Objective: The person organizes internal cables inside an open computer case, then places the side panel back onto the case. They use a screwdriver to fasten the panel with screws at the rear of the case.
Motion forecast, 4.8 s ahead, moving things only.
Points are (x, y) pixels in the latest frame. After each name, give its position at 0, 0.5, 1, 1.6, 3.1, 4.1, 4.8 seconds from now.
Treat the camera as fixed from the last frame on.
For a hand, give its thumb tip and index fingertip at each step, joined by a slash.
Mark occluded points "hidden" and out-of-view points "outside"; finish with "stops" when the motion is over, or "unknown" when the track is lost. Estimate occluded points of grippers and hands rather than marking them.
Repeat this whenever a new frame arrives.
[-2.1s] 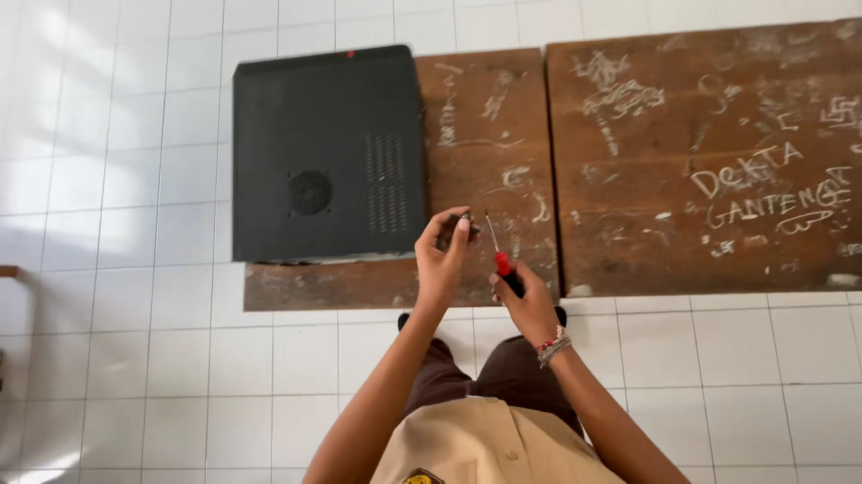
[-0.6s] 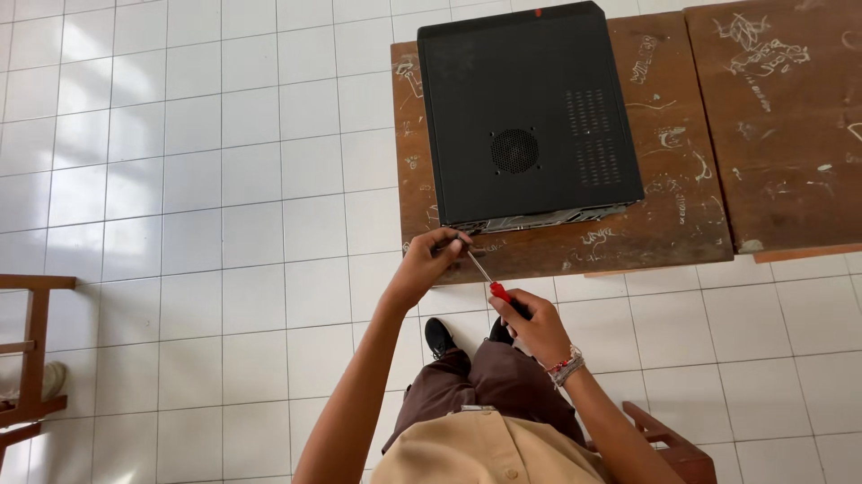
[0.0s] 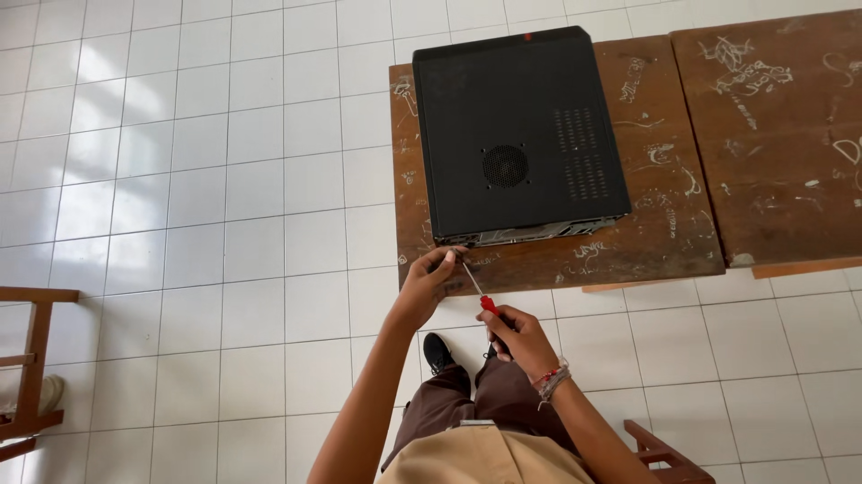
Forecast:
red and black screwdriver: (486, 302) (494, 293) (485, 284) (479, 284) (478, 284) (472, 287) (473, 289)
left hand: (454, 252)/(466, 250) (467, 245)/(468, 248) (461, 238)/(459, 242) (461, 235)/(458, 241) (459, 235)/(456, 241) (471, 258)/(465, 258) (469, 263)/(466, 262)
right hand: (486, 313)/(480, 323) (490, 304)/(487, 313) (479, 294)/(477, 301) (476, 290)/(477, 299) (480, 294)/(476, 302) (473, 305)/(468, 315) (469, 310)/(479, 319)

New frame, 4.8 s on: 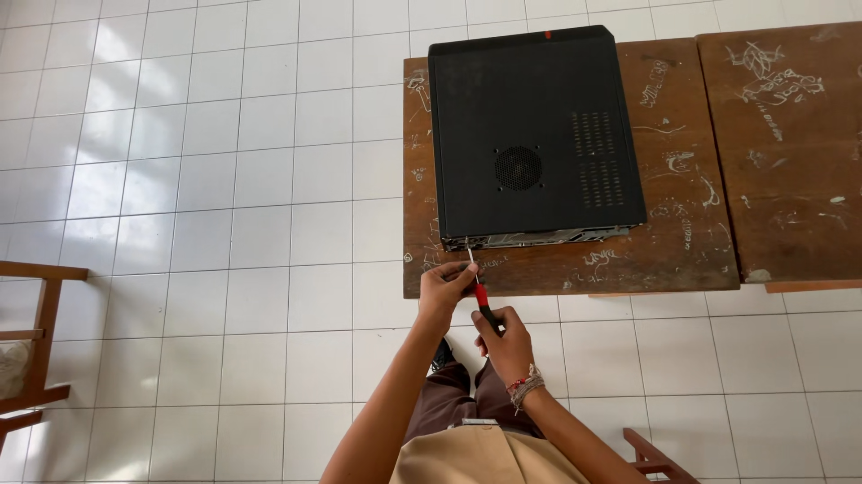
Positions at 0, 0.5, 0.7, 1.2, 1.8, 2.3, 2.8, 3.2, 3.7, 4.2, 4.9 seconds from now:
right hand: (475, 313)/(484, 322) (496, 303)/(473, 311) (482, 303)/(486, 308) (481, 307)/(486, 313) (490, 299)/(475, 312) (487, 303)/(478, 313) (491, 299)/(467, 311) (482, 306)/(482, 317) stops

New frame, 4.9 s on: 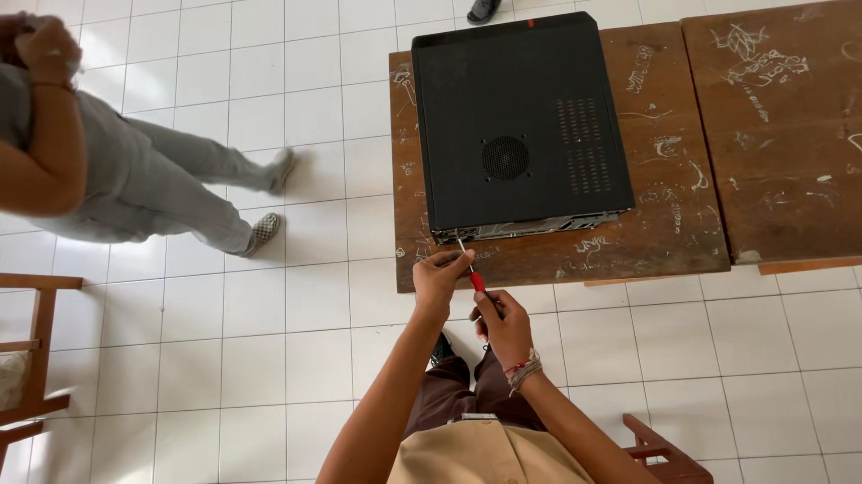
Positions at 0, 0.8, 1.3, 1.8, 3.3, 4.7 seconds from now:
red and black screwdriver: (475, 280) (557, 237) (555, 145) (563, 138) (569, 116) (567, 116)
left hand: (475, 253)/(465, 255) (445, 233)/(467, 216) (456, 180)/(463, 173) (462, 176)/(464, 157) (473, 140)/(477, 119) (471, 140)/(477, 122)
right hand: (477, 294)/(473, 302) (557, 253)/(570, 242) (561, 157)/(569, 146) (568, 154)/(578, 140) (576, 125)/(583, 92) (576, 125)/(581, 108)

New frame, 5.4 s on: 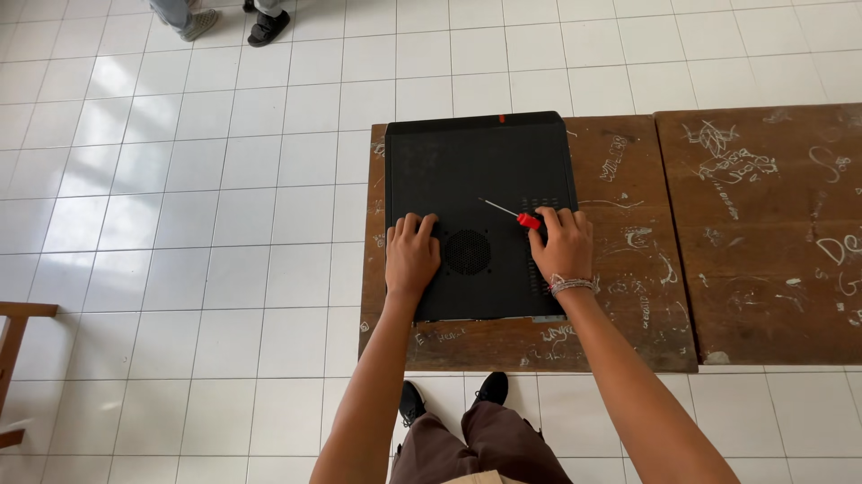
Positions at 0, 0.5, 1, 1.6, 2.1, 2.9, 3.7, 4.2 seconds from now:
right hand: (534, 229)/(539, 214) (534, 228)/(539, 214) (535, 229)/(540, 214) (535, 228)/(540, 213) (534, 228)/(539, 214) (536, 230)/(543, 207) (536, 229)/(549, 198) (535, 230)/(547, 197)

